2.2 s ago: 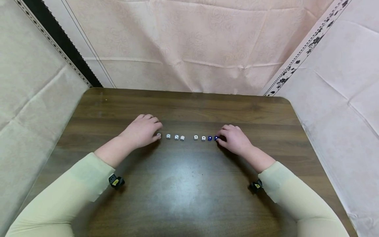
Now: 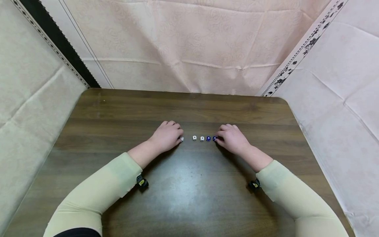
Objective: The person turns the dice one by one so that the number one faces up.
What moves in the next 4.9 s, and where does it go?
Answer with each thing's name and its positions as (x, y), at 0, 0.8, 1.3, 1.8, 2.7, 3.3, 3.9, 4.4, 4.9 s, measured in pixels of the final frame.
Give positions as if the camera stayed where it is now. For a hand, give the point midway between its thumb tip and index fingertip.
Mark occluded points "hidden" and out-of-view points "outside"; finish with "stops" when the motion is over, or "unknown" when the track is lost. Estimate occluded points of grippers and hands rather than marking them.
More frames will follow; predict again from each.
left hand: (179, 139) (182, 136) (183, 136) stops

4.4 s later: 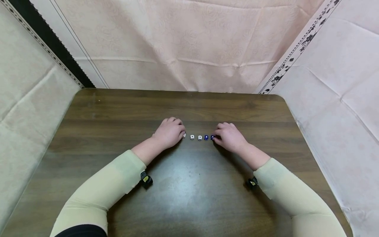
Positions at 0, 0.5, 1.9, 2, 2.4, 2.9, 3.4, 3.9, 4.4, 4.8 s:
left hand: (183, 133) (183, 136) (184, 135) (183, 135) (182, 137) (183, 137) (175, 136) (172, 137) stops

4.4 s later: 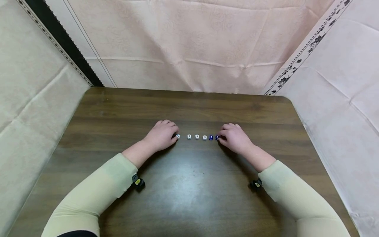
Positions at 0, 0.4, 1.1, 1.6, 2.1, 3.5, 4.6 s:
left hand: (176, 136) (176, 136) (178, 134) (178, 135) (178, 137) (166, 133) (167, 135)

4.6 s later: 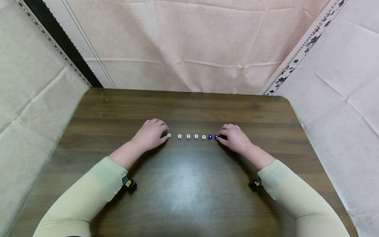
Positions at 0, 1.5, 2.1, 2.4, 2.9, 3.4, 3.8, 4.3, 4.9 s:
left hand: (167, 135) (169, 134) (168, 137) (168, 137) (166, 137) (159, 135) stops

